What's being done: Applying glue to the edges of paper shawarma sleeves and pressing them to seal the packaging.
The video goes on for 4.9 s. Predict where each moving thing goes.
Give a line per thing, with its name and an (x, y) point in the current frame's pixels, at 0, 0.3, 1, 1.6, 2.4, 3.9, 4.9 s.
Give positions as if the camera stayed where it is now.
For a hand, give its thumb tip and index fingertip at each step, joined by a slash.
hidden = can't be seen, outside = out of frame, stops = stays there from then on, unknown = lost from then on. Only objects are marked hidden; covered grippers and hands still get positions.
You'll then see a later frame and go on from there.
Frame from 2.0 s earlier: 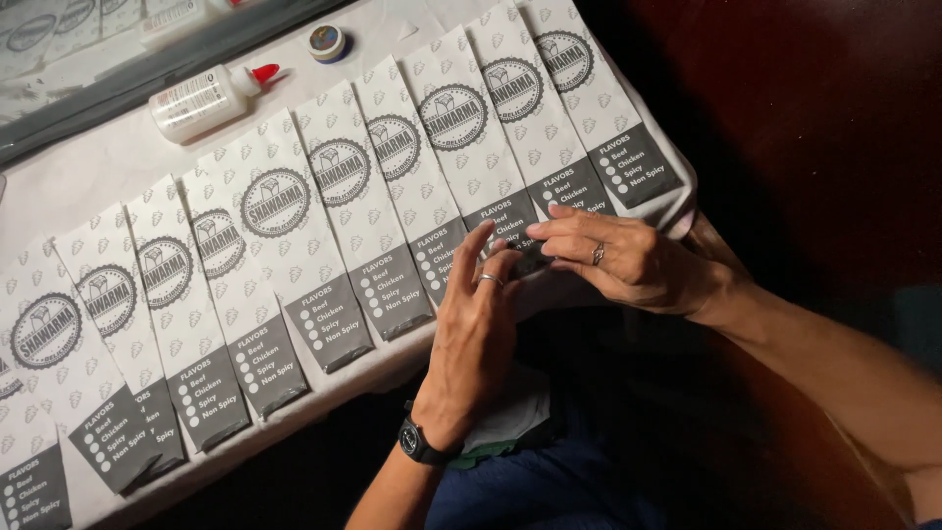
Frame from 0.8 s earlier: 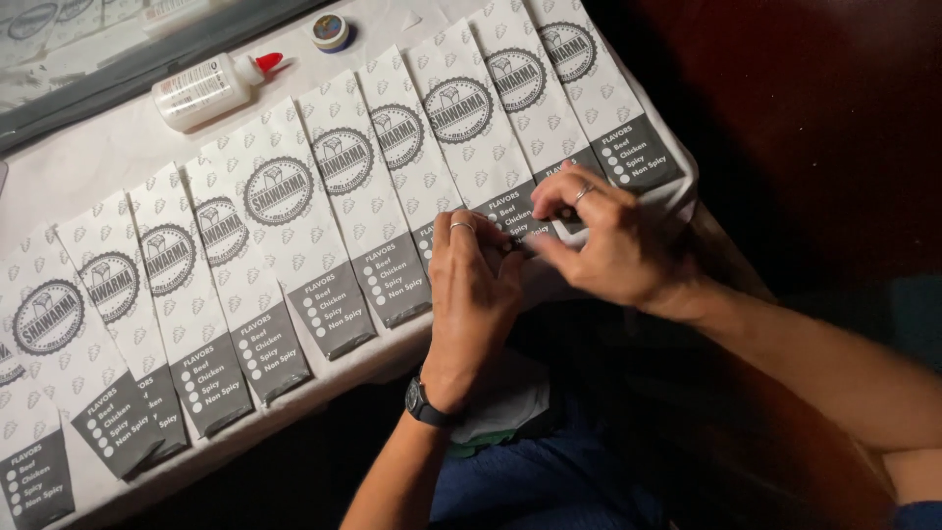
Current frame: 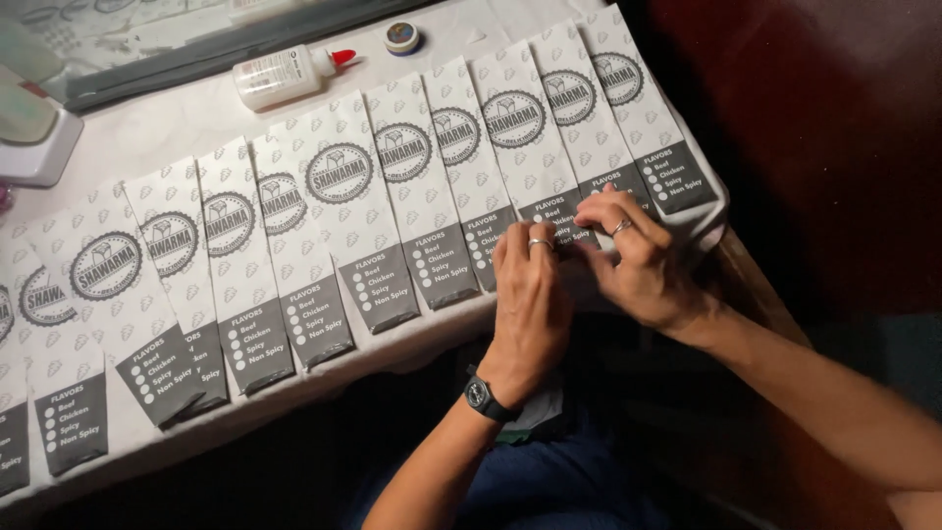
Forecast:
left hand: (554, 262)/(559, 243) (542, 279)/(563, 252) (503, 292)/(499, 284) (500, 277)/(489, 285) (508, 273)/(486, 272) (442, 303)/(431, 311) (426, 307)/(432, 282)
right hand: (568, 234)/(574, 222) (594, 217)/(576, 215) (522, 282)/(513, 267) (524, 264)/(540, 268) (516, 256)/(522, 258) (460, 288)/(472, 296) (459, 282)/(443, 284)

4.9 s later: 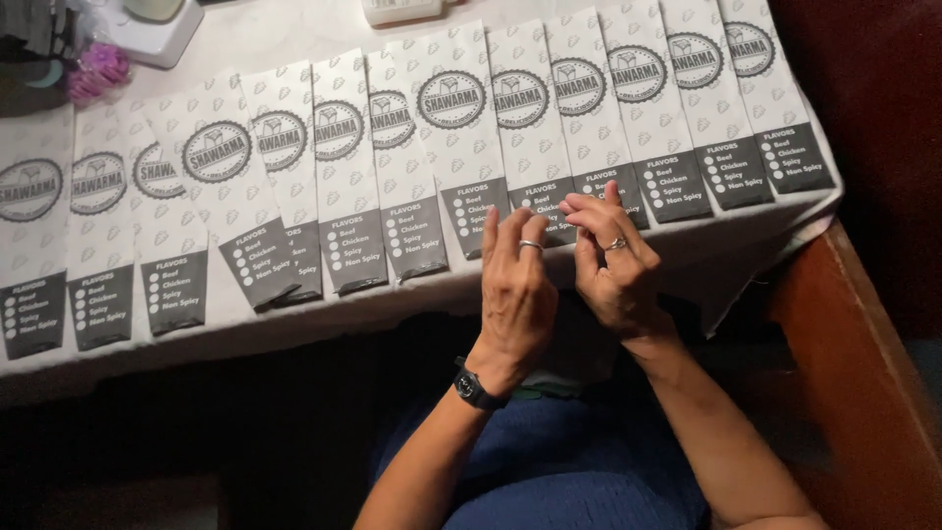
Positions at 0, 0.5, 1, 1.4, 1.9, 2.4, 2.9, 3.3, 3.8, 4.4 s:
left hand: (530, 241)/(544, 216) (485, 263)/(475, 228) (477, 263)/(476, 247) (477, 257)/(469, 262) (471, 253)/(456, 245) (465, 246)/(460, 232) (460, 272)/(473, 249) (409, 282)/(392, 257) (404, 280)/(399, 264) (406, 265)/(396, 277)
right hand: (575, 219)/(560, 217) (497, 263)/(493, 233) (505, 261)/(503, 252) (505, 246)/(515, 253) (489, 241)/(509, 231) (509, 235)/(510, 237) (518, 234)/(491, 236) (437, 279)/(420, 247) (435, 278)/(430, 266) (434, 260)/(449, 269)

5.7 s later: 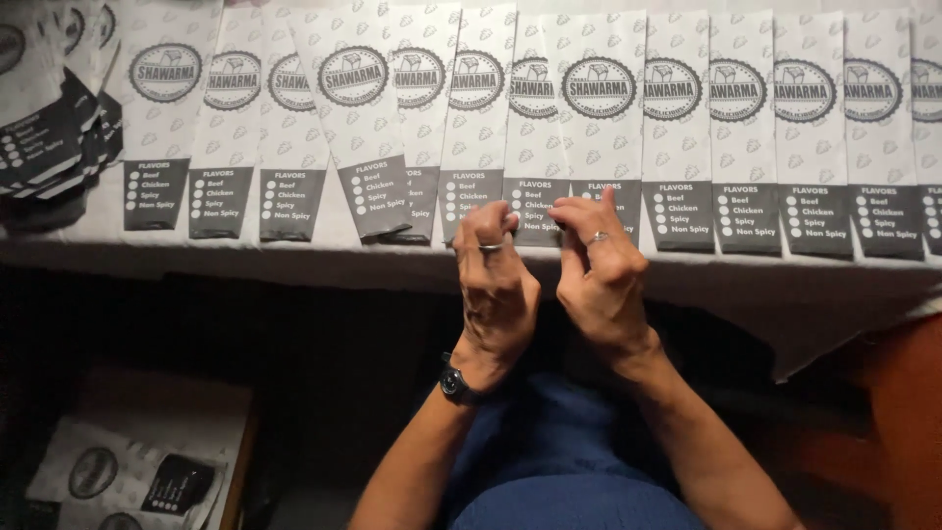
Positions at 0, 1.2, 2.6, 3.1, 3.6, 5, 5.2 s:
left hand: (508, 228)/(508, 205) (451, 249)/(452, 238) (437, 226)/(437, 213) (442, 228)/(438, 202) (407, 247)/(372, 214) (388, 234)/(384, 239) (394, 232)/(382, 244)
right hand: (562, 222)/(550, 211) (479, 250)/(484, 236) (487, 236)/(487, 219) (470, 231)/(483, 215) (442, 239)/(421, 207) (419, 236)/(428, 239) (419, 230)/(436, 237)

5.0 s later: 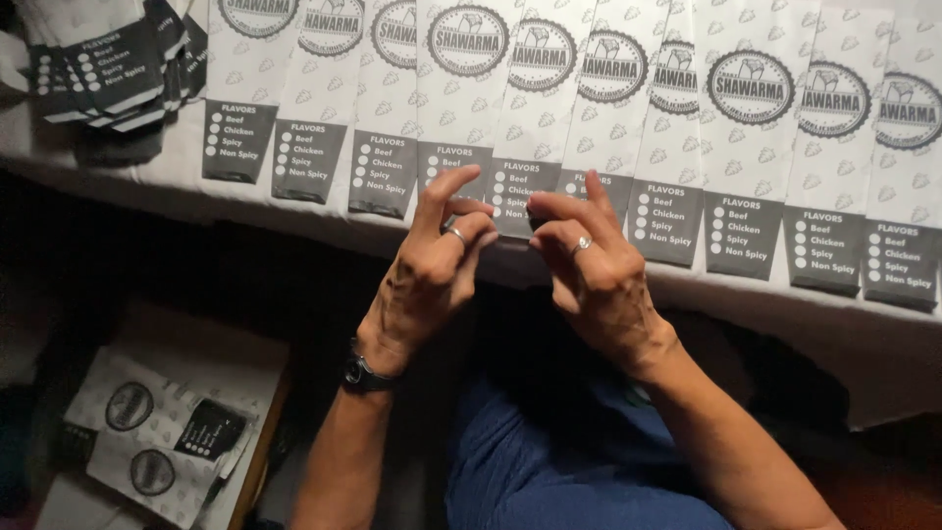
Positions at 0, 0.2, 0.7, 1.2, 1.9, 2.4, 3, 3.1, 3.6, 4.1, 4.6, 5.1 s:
left hand: (493, 225)/(487, 229) (497, 223)/(482, 235) (493, 218)/(477, 213) (505, 211)/(482, 188) (454, 238)/(436, 210) (434, 233)/(433, 227) (430, 230)/(425, 222) (432, 223)/(426, 222) (434, 209)/(416, 202) (456, 210)/(413, 184) (420, 203)/(403, 176) (352, 228)/(343, 202)
right hand: (530, 233)/(539, 237) (529, 225)/(549, 237) (535, 228)/(541, 223) (535, 221)/(540, 215) (478, 245)/(470, 214) (473, 237)/(470, 235) (469, 228)/(473, 235) (469, 222)/(475, 233) (456, 217)/(471, 206) (469, 223)/(470, 205) (468, 214)/(473, 207) (411, 232)/(388, 205)

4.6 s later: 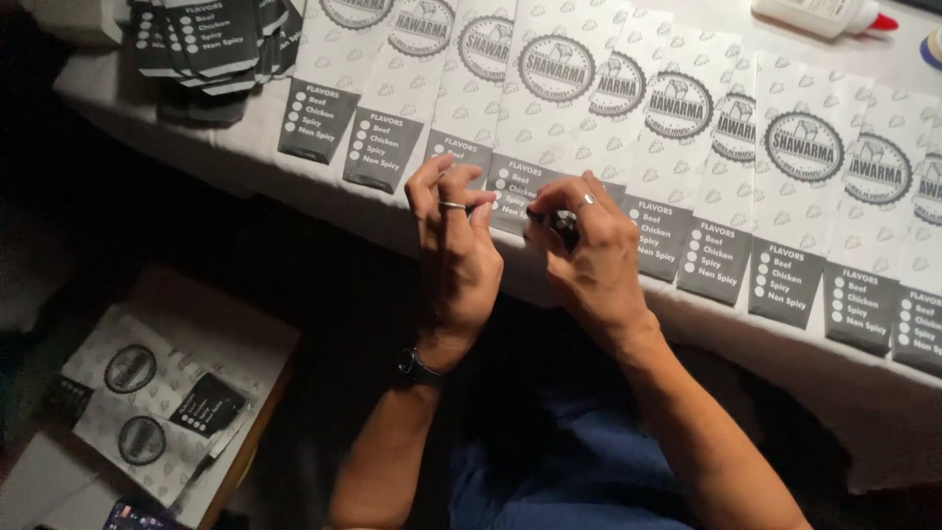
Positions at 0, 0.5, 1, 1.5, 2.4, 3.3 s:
left hand: (485, 202)/(479, 173) (422, 215)/(425, 188) (416, 204)/(424, 187) (417, 190)/(413, 193) (448, 198)/(396, 156) (312, 195)/(315, 163)
right hand: (528, 219)/(537, 213) (477, 227)/(465, 198) (452, 218)/(454, 210) (456, 204)/(461, 211) (448, 204)/(455, 187) (423, 194)/(413, 165)

